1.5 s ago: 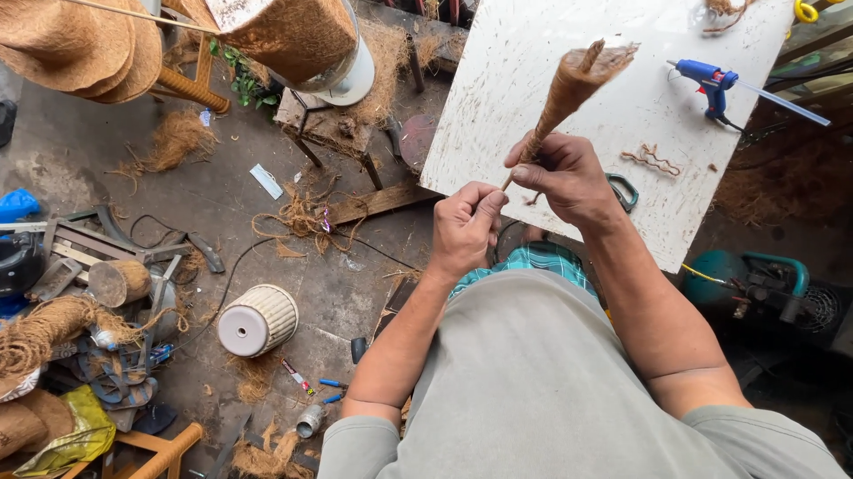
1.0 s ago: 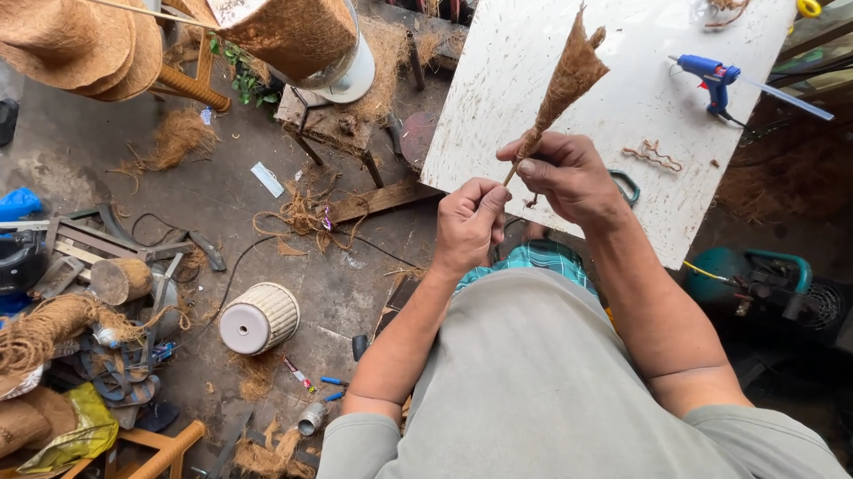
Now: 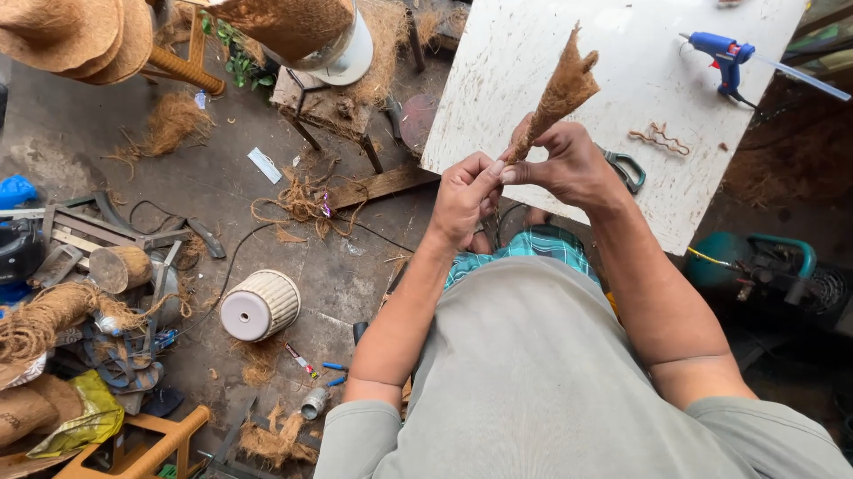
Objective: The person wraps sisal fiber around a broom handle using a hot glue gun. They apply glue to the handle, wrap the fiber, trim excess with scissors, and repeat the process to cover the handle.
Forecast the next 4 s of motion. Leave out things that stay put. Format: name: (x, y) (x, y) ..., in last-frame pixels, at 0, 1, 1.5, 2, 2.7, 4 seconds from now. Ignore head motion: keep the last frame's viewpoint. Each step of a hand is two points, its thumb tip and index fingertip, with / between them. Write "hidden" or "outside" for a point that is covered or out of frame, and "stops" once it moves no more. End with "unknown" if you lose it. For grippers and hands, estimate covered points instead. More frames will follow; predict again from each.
thin stick with brown fiber cone: (540, 121) (458, 80) (468, 69) (471, 81) (461, 85) (522, 80)
teal-handled scissors: (621, 168) (582, 166) (518, 166) (523, 176) (558, 163) (595, 179)
left hand: (500, 163)/(500, 181) (442, 122)/(452, 141) (449, 112)/(456, 131) (454, 119)/(461, 137) (445, 128)/(453, 147) (490, 159)/(483, 151)
right hand: (492, 182)/(496, 164) (595, 193)/(590, 183) (517, 193)/(501, 208) (533, 199)/(509, 212) (553, 190)/(565, 186) (488, 133)/(502, 137)

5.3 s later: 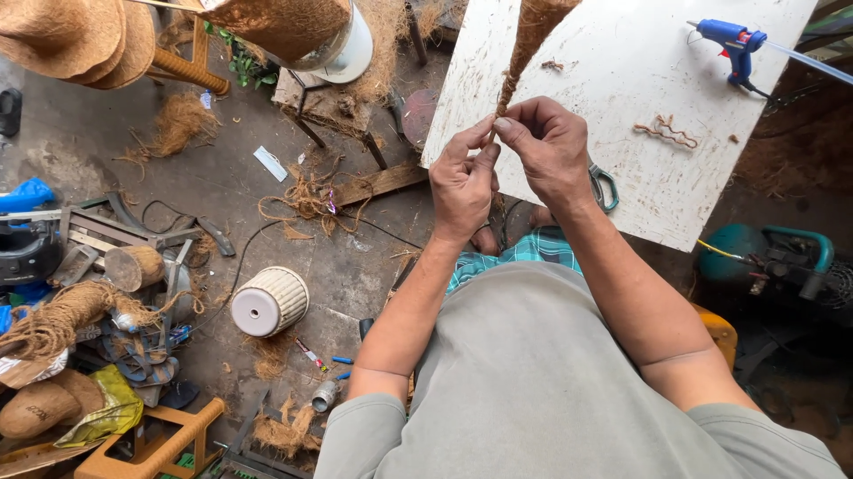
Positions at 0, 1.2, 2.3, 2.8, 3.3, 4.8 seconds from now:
thin stick with brown fiber cone: (516, 69) (639, 10) outside outside outside (723, 33)
blue hot glue gun: (734, 40) (734, 40) (734, 40) (734, 40) (734, 40) (787, 97)
left hand: (494, 144)/(489, 119) (617, 92)/(613, 64) (668, 82)/(661, 46) (640, 79)/(627, 45) (613, 9)/outside (683, 109)/(685, 91)
right hand: (496, 120)/(504, 121) (621, 75)/(620, 70) (686, 53)/(683, 50) (743, 34)/(725, 46) (739, 90)/(771, 63) (785, 119)/(800, 87)

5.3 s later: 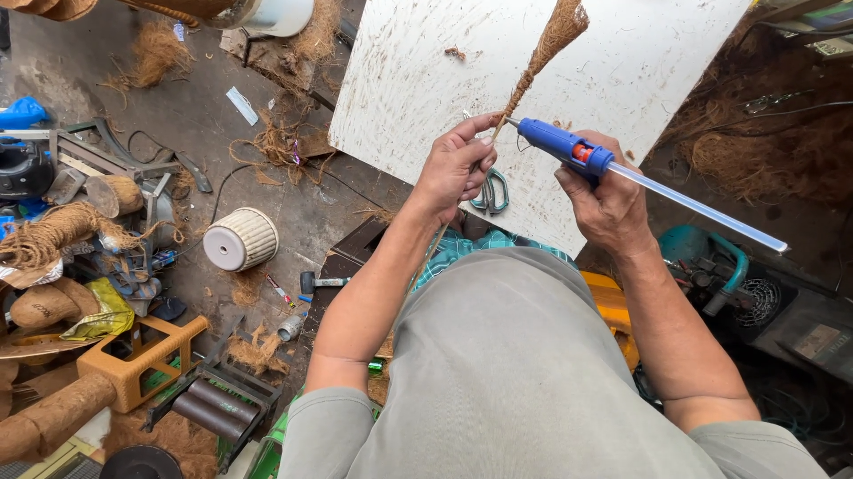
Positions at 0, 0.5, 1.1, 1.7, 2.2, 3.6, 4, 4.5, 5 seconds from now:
thin stick with brown fiber cone: (532, 71) (528, 73) (498, 71) (455, 71) (464, 72) (462, 82) (465, 84) (459, 88) (445, 93)
blue hot glue gun: (570, 148) (563, 152) (596, 135) (610, 76) stops
left hand: (490, 140)/(500, 120) (487, 144)/(498, 123) (469, 140)/(478, 116) (439, 152)/(439, 121) (442, 145)/(446, 116) (440, 153)/(442, 135) (440, 140)/(446, 140) (438, 139)/(443, 153) (428, 141)/(431, 161)
right hand: (561, 170)/(576, 139) (553, 171)/(568, 136) (583, 154)/(592, 132) (606, 98)/(619, 67) (625, 154)/(646, 118) (457, 134)/(458, 137) (455, 139)/(462, 142) (447, 145)/(455, 139) (471, 133)/(466, 125)

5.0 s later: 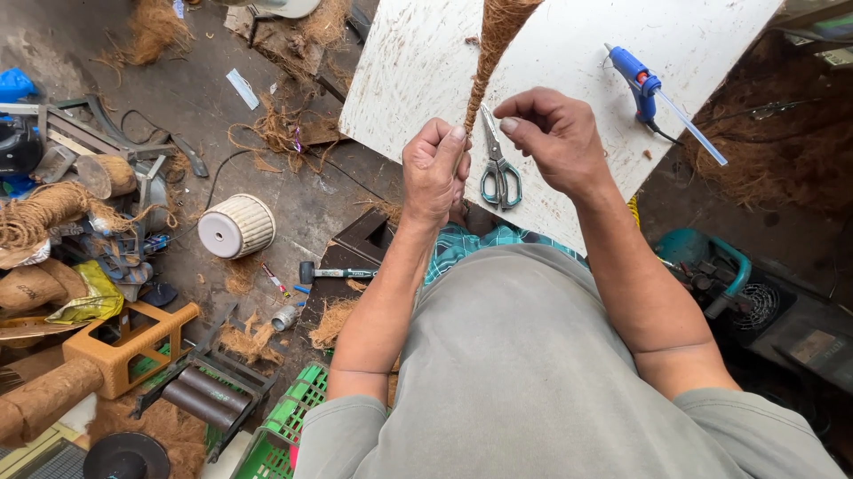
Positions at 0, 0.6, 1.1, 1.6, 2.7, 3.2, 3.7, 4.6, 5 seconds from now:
thin stick with brown fiber cone: (481, 80) (492, 78) (496, 85) (537, 75) (385, 139) (305, 151) (308, 133) (121, 435) (126, 285)
left hand: (461, 129)/(462, 151) (468, 127)/(473, 148) (469, 135)/(479, 155) (501, 169)/(501, 142) (314, 195)/(336, 202) (280, 166)/(309, 203) (316, 212)/(308, 201) (116, 398)/(62, 393) (121, 343)/(86, 326)
right hand: (504, 123)/(499, 114) (482, 133)/(488, 123) (487, 136)/(494, 135) (519, 126)/(526, 125) (364, 174)/(382, 165) (279, 195)/(284, 192) (286, 183)/(288, 175) (99, 417)/(96, 385) (124, 313)/(154, 304)

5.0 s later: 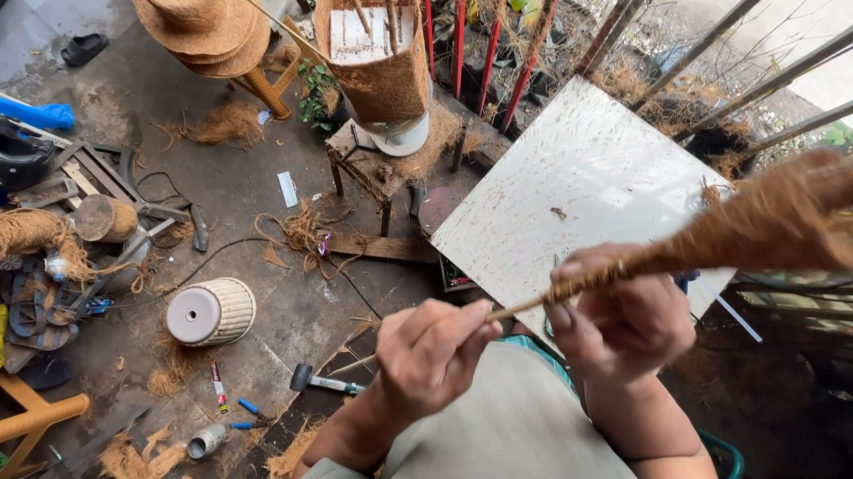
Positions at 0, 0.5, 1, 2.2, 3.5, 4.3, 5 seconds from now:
thin stick with brown fiber cone: (640, 262) (590, 191) (584, 181) (538, 175) (486, 198) (376, 142) (173, 138)
long piece of brown twine: (713, 194) (713, 194) (713, 194) (730, 187) (530, 238) (488, 249) (474, 303)
left hand: (497, 329)/(486, 304) (494, 272)/(488, 268) (508, 250)/(501, 249) (540, 233)/(545, 242) (461, 268)/(455, 264) (404, 228)/(397, 227) (236, 195)/(232, 200)
right hand: (555, 295)/(575, 294) (552, 234)/(551, 224) (535, 217)/(537, 200) (712, 232)/(703, 229) unknown

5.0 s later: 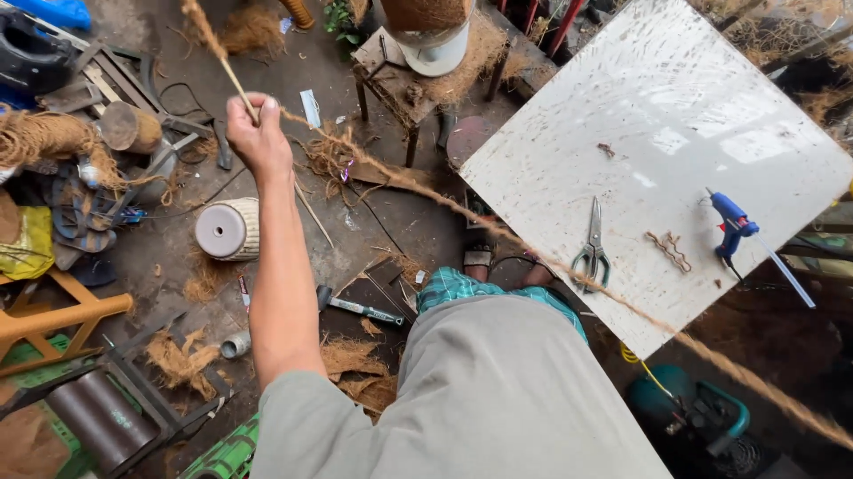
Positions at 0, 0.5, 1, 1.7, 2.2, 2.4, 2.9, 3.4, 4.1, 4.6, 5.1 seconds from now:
thin stick with brown fiber cone: (203, 27) (333, 41) (495, 58) (402, 3) (561, 31) (600, 61) (642, 118) (663, 106) (737, 118) (728, 90) (717, 99)
blue hot glue gun: (733, 218) (733, 218) (733, 218) (733, 218) (733, 218) (733, 218) (733, 218) (733, 218) (733, 218) (730, 218) (800, 184)
long piece of brown twine: (513, 239) (548, 239) (566, 255) (560, 257) (594, 265) (591, 218) (578, 230) (626, 247) (684, 213) (702, 196) (676, 215)
left hand: (270, 101)/(266, 106) (489, 152)/(488, 148) (462, 160)/(464, 158) (414, 104)/(406, 109) (510, 127)/(500, 127) (538, 147)/(537, 143) (576, 201)/(572, 195) (599, 174)/(598, 168) (680, 191)/(676, 189) (681, 169)/(679, 161) (658, 156)/(662, 166)

